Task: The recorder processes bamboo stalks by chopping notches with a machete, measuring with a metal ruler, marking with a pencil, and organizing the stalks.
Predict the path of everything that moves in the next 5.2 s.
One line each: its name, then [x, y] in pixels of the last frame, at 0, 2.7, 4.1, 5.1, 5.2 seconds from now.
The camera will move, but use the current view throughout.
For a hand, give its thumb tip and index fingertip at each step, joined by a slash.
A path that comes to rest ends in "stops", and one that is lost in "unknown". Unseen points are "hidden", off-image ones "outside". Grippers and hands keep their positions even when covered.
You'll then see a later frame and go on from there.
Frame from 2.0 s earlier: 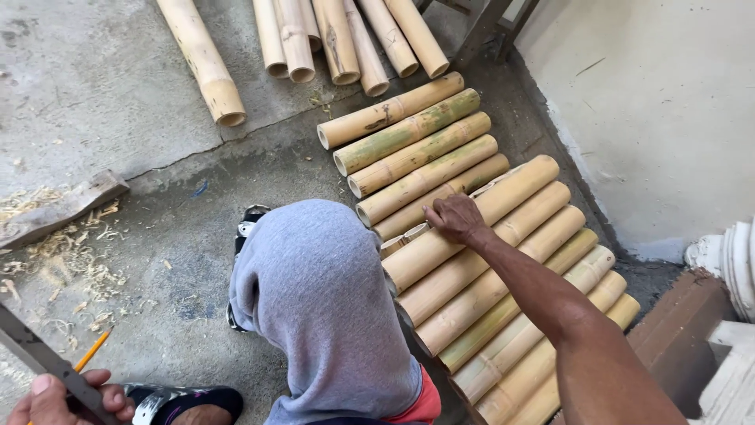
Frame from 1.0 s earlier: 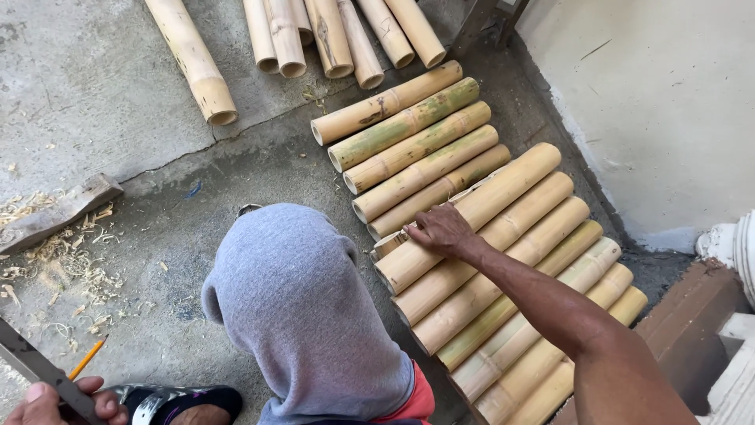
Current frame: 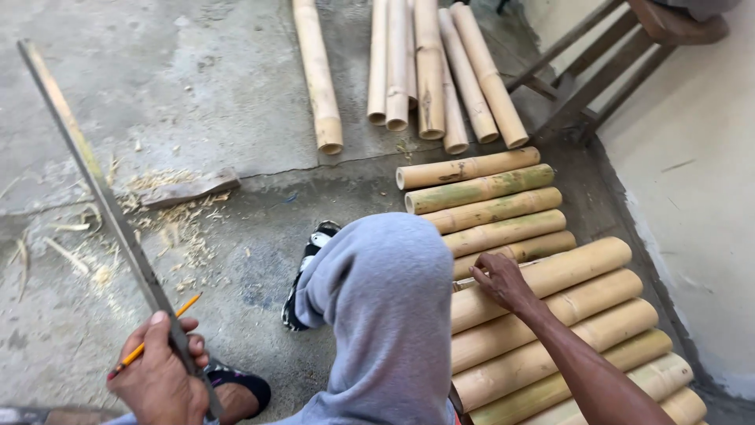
metal ruler: [116, 222] [163, 231] [148, 253] stops
orange pencil: [153, 336] [193, 319] [187, 352] stops
bamboo tube with dark knot scars: [428, 65] [396, 52] [248, 171] [241, 143] [253, 156]
left hand: [159, 315]/[165, 320] [194, 313]/[198, 315] [197, 329]/[203, 325] stops
right hand: [471, 268]/[478, 269] [407, 113]/[403, 122] [280, 231]/[285, 233] [285, 146]/[259, 173] [271, 165]/[271, 190]

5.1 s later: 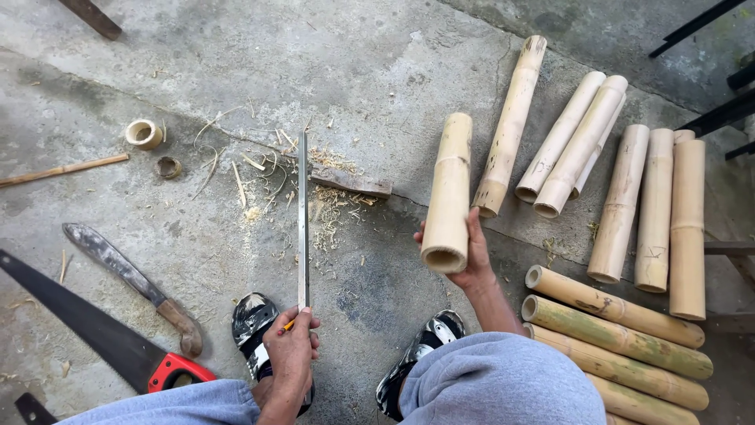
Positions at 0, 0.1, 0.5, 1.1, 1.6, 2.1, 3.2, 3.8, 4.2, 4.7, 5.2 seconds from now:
metal ruler: [303, 224] [301, 226] [302, 231] [312, 219] [299, 217] [301, 213] [294, 229] [318, 222] [318, 220] [313, 227] [306, 229]
bamboo tube with dark knot scars: [449, 189] [442, 197] [463, 206] [651, 305] [643, 377] [622, 392] outside outside outside outside outside
left hand: [307, 311]/[309, 310] [306, 313]/[307, 310] [307, 312]/[295, 306] [320, 301]/[306, 296] [307, 300]/[291, 295] [307, 296]/[295, 294] [309, 272]/[292, 266] [332, 292]/[318, 288] [330, 289]/[317, 284] [325, 288]/[309, 290] [320, 287]/[303, 287]
right hand: [480, 207]/[433, 210] [448, 209]/[426, 223] [442, 253]/[453, 248] [639, 297]/[649, 292] [660, 361]/[642, 366] [635, 372]/[620, 395] outside outside outside outside outside

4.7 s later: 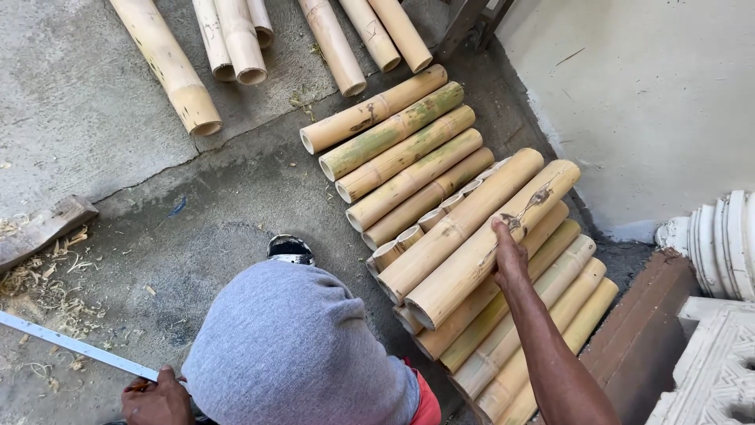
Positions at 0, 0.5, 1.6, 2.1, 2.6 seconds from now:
metal ruler: [78, 346] [70, 356] outside outside outside
bamboo tube with dark knot scars: [494, 243] [496, 244] [107, 272] [126, 293] [180, 253]
left hand: [164, 370]/[153, 387] [156, 376]/[143, 393] outside outside outside
right hand: [495, 223]/[493, 232] [498, 226]/[495, 231] [191, 303]/[172, 252] [187, 301]/[147, 260] [279, 242]/[256, 210]

